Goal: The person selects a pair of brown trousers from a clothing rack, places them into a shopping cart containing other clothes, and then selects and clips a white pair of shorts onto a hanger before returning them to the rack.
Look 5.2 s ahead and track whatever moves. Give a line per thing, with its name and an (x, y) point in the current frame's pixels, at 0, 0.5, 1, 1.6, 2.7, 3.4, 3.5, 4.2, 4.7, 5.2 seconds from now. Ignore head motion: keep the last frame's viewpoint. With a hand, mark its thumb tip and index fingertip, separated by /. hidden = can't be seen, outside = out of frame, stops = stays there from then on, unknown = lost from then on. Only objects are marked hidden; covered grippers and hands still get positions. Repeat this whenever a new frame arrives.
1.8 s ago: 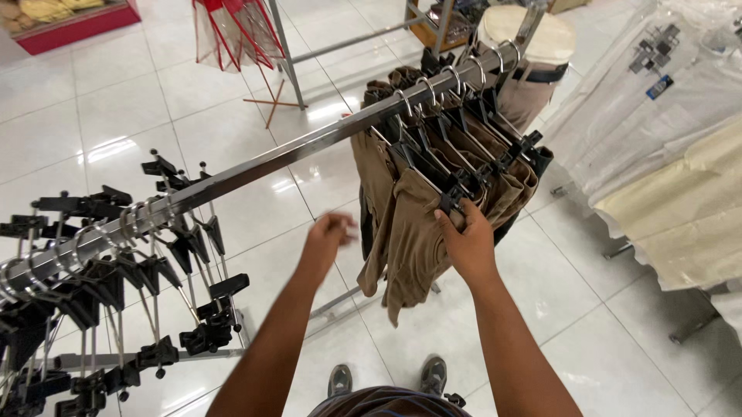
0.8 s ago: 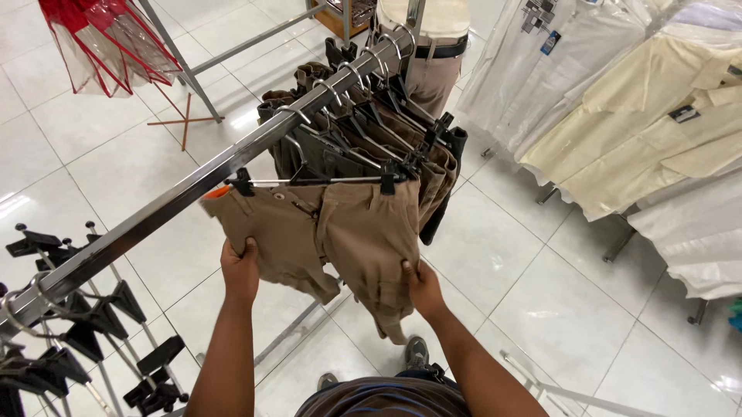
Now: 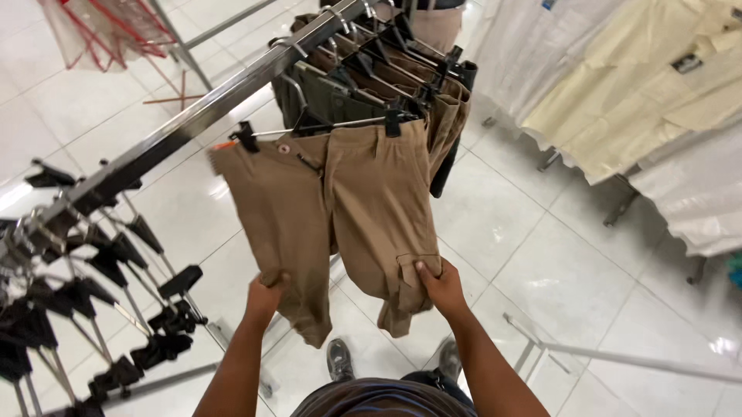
brown cargo trousers on clip hanger: (334, 208) (354, 206) (355, 200) (371, 202) (365, 197) (350, 209) (350, 208) (347, 184) stops
left hand: (290, 274)/(282, 274) (292, 324)/(296, 325) (327, 349)/(323, 347) (400, 301)/(407, 302) (394, 323)/(398, 320) (417, 300)/(410, 301) (387, 301)/(393, 305) (339, 330)/(339, 324) (282, 274)/(285, 268) (244, 289)/(243, 283)
right hand: (415, 262)/(416, 262) (464, 263)/(466, 272) (467, 294)/(468, 290) (419, 316)/(434, 305) (444, 287)/(442, 292) (410, 296)/(409, 307) (415, 292)/(426, 309) (478, 302)/(485, 298) (305, 220)/(327, 210) (297, 169)/(330, 184)

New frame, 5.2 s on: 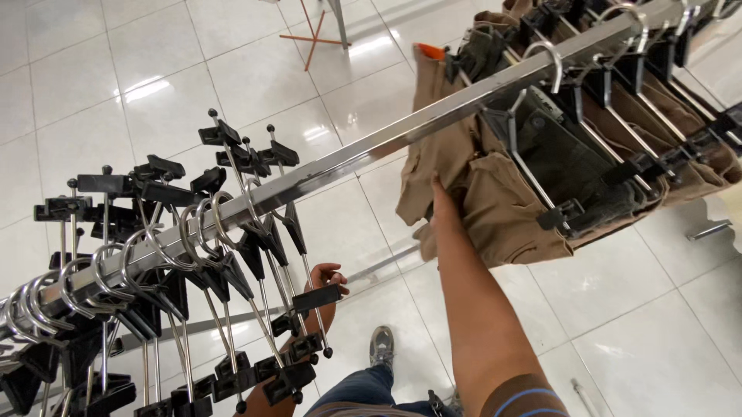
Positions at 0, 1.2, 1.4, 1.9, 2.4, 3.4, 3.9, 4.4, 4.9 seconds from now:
brown cargo trousers on clip hanger: (470, 185) (460, 220) (456, 217) (458, 220) (455, 238) (419, 224) (457, 183) (457, 183) (452, 177)
left hand: (337, 273)/(337, 266) (419, 306)/(408, 290) (392, 305)/(397, 307) (423, 375)/(418, 364) (416, 378)/(413, 369) outside/(354, 416) (368, 402)/(362, 382) (464, 281)/(456, 252) (569, 210)/(514, 155)
right hand: (432, 166)/(455, 188) (446, 313)/(441, 321) (449, 321)/(449, 336) (448, 367)/(466, 375) (473, 401)/(465, 394) outside (510, 379)/(507, 378) (532, 264)/(555, 227) (547, 229)/(547, 207)

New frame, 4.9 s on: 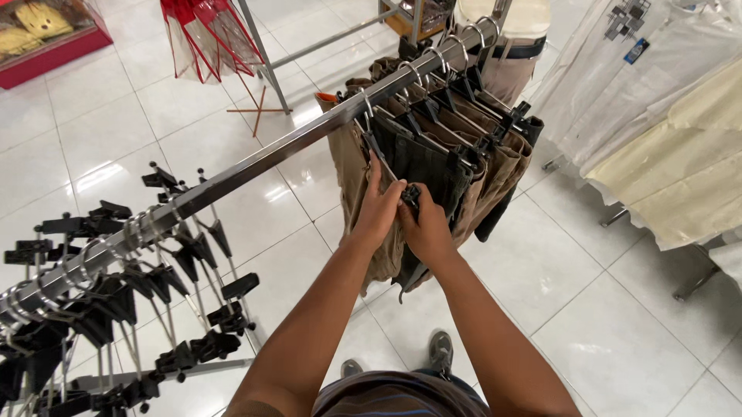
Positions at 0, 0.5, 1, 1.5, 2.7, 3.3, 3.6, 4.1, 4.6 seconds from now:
brown cargo trousers on clip hanger: (357, 191) (372, 183) (364, 179) (356, 177) (383, 198) stops
black and metal clip hanger: (219, 237) (219, 237) (219, 237) (219, 237) (218, 226) (233, 198) (259, 231) (339, 287) outside
left hand: (404, 185)/(372, 159) (428, 159)/(387, 139) (417, 168)/(379, 143) (411, 172)/(377, 146) (230, 293)/(226, 267) (234, 297)/(229, 269) (236, 298)/(241, 280) (230, 352)/(210, 343) outside
right hand: (404, 204)/(402, 190) (431, 181)/(426, 173) (427, 191)/(433, 177) (420, 196)/(417, 176) (247, 283)/(241, 255) (243, 216)/(244, 230) (274, 243)/(275, 262) (360, 305)/(358, 310) (418, 412)/outside

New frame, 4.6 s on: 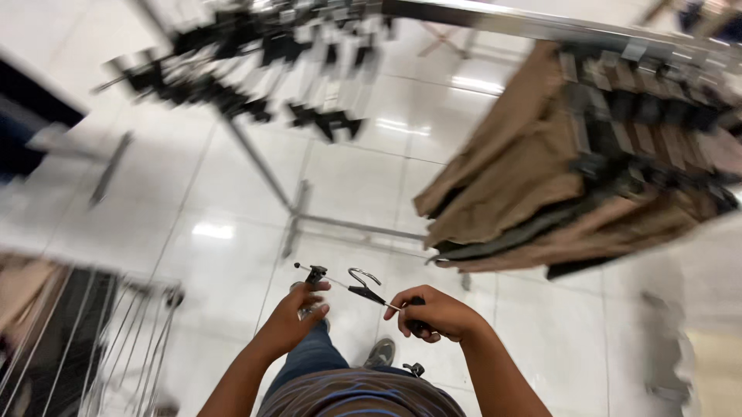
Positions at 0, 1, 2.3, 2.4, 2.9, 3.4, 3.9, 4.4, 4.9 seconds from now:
black and metal clip hanger: (365, 293) outside outside outside (52, 276) (90, 304) (78, 342) (61, 345) (69, 352)
wire shopping cart with red handle: (81, 342) (81, 342) (81, 342) (81, 342) outside outside outside outside (28, 416)
left hand: (324, 306)/(327, 288) outside outside outside (52, 246)/(52, 241) (81, 274)/(89, 274) (77, 313)/(71, 317) (55, 315)/(49, 319) (62, 308)/(60, 328)
right hand: (406, 319)/(389, 322) outside outside outside (7, 267)/(1, 290) (8, 263)/(12, 262) (3, 264)/(6, 263) stops

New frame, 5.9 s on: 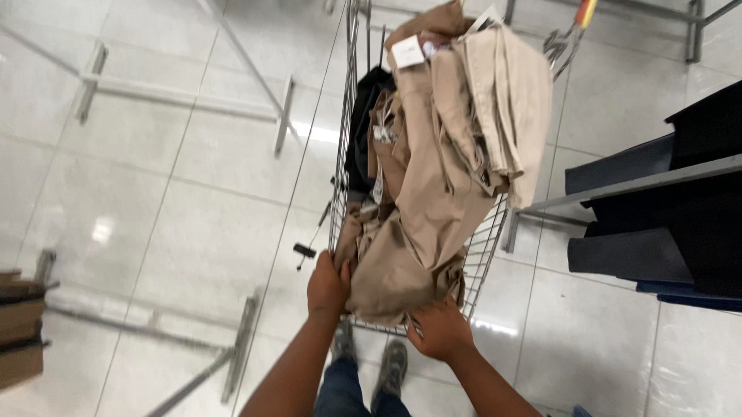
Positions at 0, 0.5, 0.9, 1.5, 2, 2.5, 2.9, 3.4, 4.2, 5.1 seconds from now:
wire shopping cart with red handle: (429, 180) (422, 182) (419, 183) (422, 179) (420, 176) (419, 162) (420, 162) (423, 170) stops
cream trousers with tags: (510, 104) (507, 95) (513, 88) (517, 99) (676, 260) (381, 286) (375, 281) (399, 285) outside outside
left hand: (346, 263)/(335, 261) (344, 266)/(333, 262) (345, 264)/(331, 258) (346, 263)/(331, 256) (344, 261)/(330, 255) (364, 262)/(347, 257) (340, 257)/(330, 246) (387, 336)/(377, 277) outside outside
right hand: (409, 326)/(416, 324) (454, 154)/(506, 110) (471, 142)/(505, 123) (516, 140)/(523, 142) (541, 258)/(565, 240) (398, 337)/(397, 283) (391, 345)/(392, 291) (397, 355)/(405, 283) outside outside

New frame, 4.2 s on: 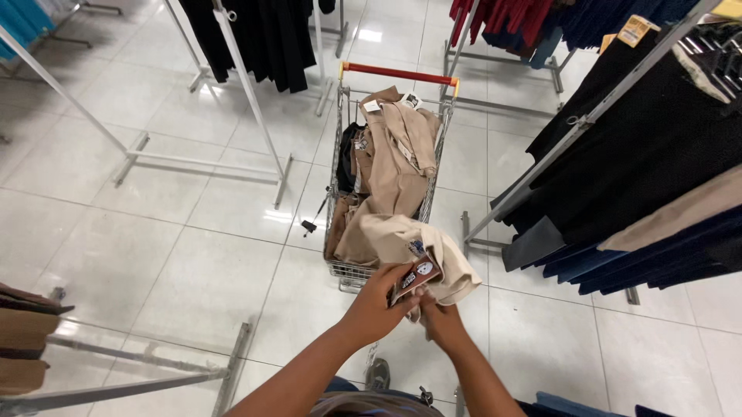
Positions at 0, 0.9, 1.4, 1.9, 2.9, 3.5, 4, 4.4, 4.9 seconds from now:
cream trousers with tags: (420, 257) (269, 408) outside outside outside outside outside outside outside
left hand: (420, 295)/(413, 262) (228, 381)/(238, 357) outside/(226, 410) outside outside (206, 411)/outside (141, 409)/(143, 391) (166, 382)/(111, 400) (149, 377)/(137, 395)
right hand: (422, 290)/(414, 296) outside/(340, 389) outside outside outside outside outside/(405, 412) outside outside

